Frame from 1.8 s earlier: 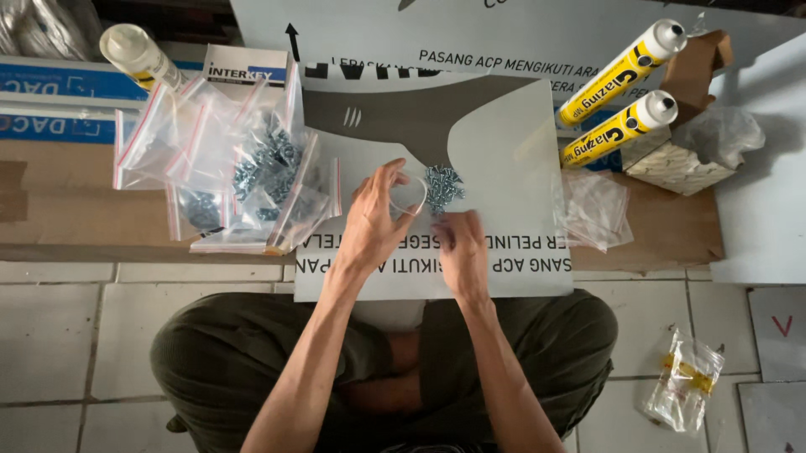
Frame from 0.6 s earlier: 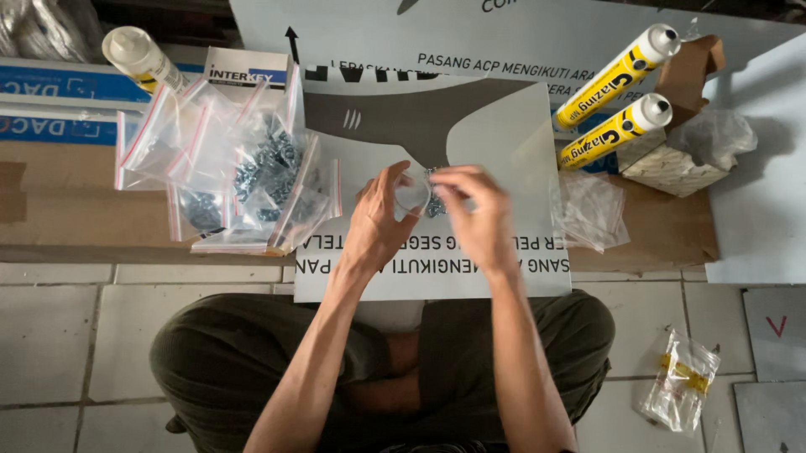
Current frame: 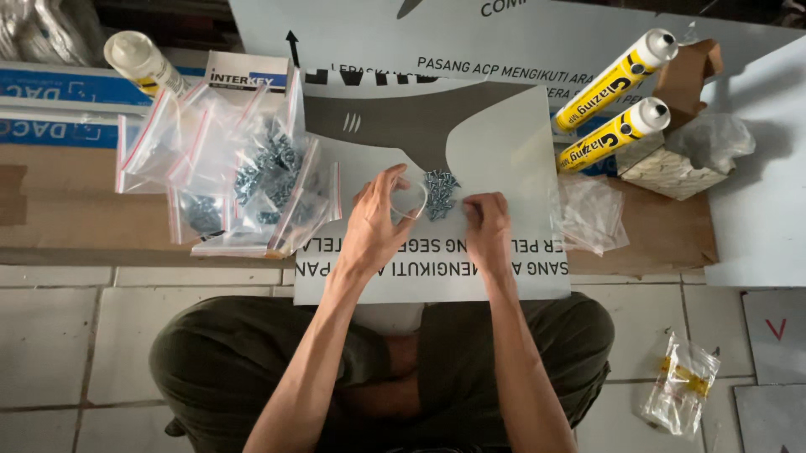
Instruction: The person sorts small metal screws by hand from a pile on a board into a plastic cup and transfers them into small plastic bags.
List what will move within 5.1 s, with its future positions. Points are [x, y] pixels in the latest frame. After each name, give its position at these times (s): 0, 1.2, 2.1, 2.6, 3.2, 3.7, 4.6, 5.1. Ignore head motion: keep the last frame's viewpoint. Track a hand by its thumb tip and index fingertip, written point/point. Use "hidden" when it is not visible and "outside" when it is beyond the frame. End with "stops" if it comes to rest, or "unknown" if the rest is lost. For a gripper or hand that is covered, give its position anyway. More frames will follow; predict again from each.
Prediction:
small metal screw: hidden hidden hidden [460, 199] [426, 179] hidden hidden hidden
left hand: [413, 215]/[404, 168] [412, 214]/[402, 169] [413, 213]/[401, 166] [413, 214]/[403, 168] [417, 212]/[406, 164] [420, 203]/[409, 157] [428, 203]/[419, 157] [427, 204]/[416, 158]
right hand: [470, 204]/[467, 203] [463, 203]/[456, 190] [455, 188]/[453, 178] [467, 202]/[470, 200] [430, 182]/[431, 175] [457, 198]/[456, 190] [437, 165]/[432, 160] [459, 194]/[454, 179]

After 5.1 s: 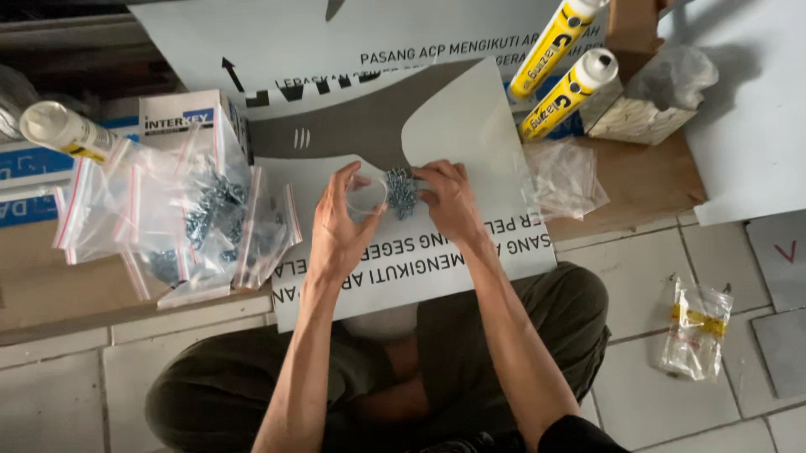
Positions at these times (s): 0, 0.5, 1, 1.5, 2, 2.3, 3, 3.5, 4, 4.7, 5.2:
right hand: [421, 189]/[412, 176] [422, 189]/[422, 193] [395, 170]/[394, 164] [423, 186]/[418, 184] [414, 174]/[413, 167] [423, 174]/[427, 172] [423, 203]/[414, 189] [418, 205]/[420, 200] [424, 196]/[417, 190] [411, 207]/[413, 203] [415, 203]/[417, 197]

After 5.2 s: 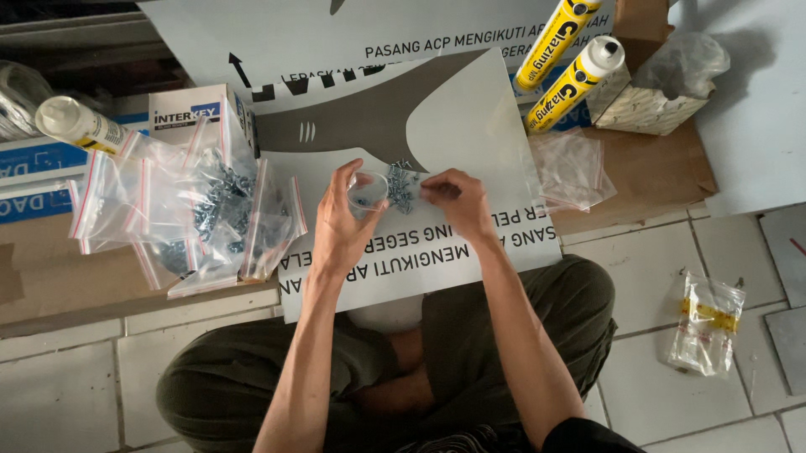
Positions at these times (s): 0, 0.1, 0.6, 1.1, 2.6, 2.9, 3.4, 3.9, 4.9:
right hand: [419, 194]/[420, 187] [422, 189]/[424, 183] [388, 182]/[374, 175] [415, 183]/[416, 181] [369, 178]/[368, 174] [381, 172]/[379, 171] [431, 172]/[427, 161] [427, 179]/[428, 177] [406, 166]/[400, 165]

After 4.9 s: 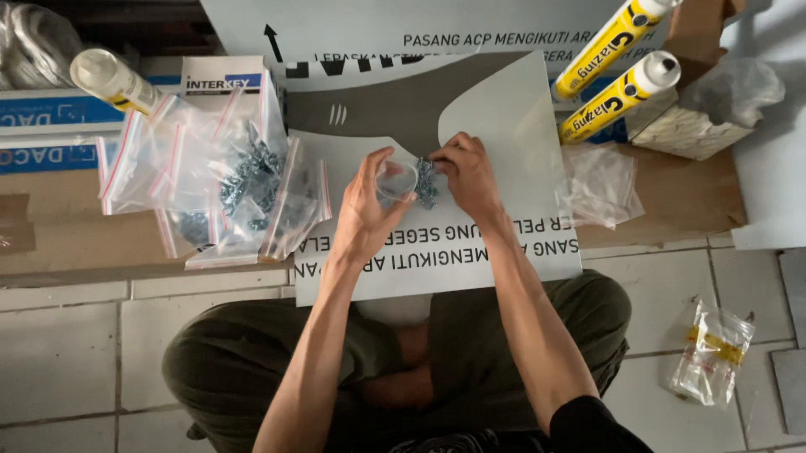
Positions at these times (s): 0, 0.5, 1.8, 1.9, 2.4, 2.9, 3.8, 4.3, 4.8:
right hand: [436, 161]/[430, 160] [454, 181]/[458, 176] [432, 164]/[424, 157] [455, 161]/[443, 148] [441, 173]/[445, 171] [442, 168]/[445, 168] [395, 171]/[390, 166] [444, 180]/[442, 169] [438, 182]/[438, 177]

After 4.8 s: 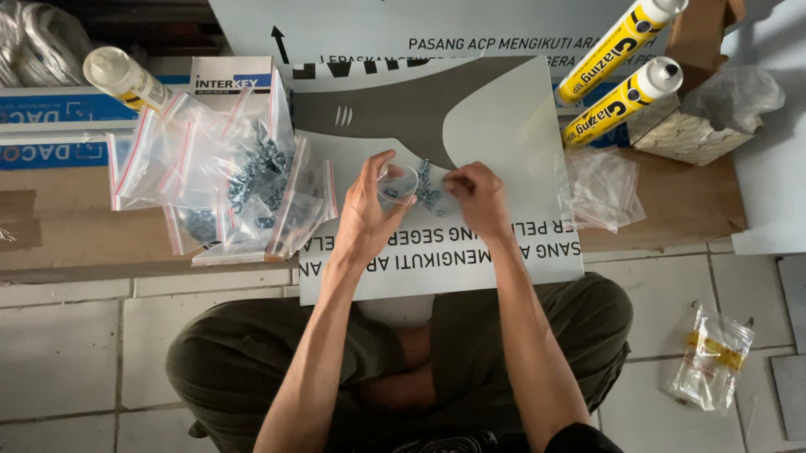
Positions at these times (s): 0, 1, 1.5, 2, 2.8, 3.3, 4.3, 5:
small clear plastic bag with round open mouth: [398, 182] [402, 179] [401, 181] [393, 182] [385, 164] [386, 163] [390, 168] [387, 171]
small metal screw: hidden hidden [441, 202] [458, 143] hidden hidden hidden hidden
left hand: [412, 201]/[393, 153] [416, 200]/[398, 153] [415, 199]/[398, 152] [412, 199]/[390, 148] [404, 179]/[381, 132] stops
right hand: [443, 183]/[443, 178] [440, 209]/[444, 200] [443, 209]/[437, 202] [464, 145]/[463, 141] [440, 195]/[440, 181] [445, 193]/[446, 189] [443, 184]/[439, 187] [444, 168]/[444, 168]

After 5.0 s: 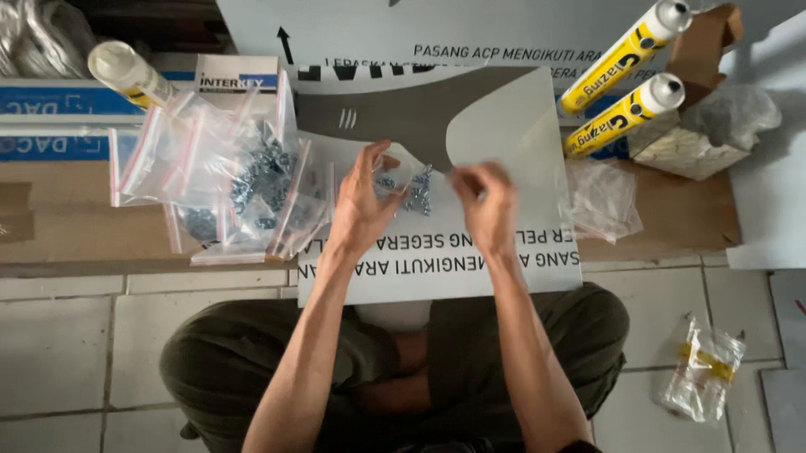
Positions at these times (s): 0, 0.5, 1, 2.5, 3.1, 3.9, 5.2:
right hand: [447, 174]/[447, 173] [424, 154]/[410, 148] [448, 180]/[434, 182] [396, 162]/[387, 158] [460, 185]/[459, 172] [452, 181]/[452, 178] [446, 188]/[448, 189]

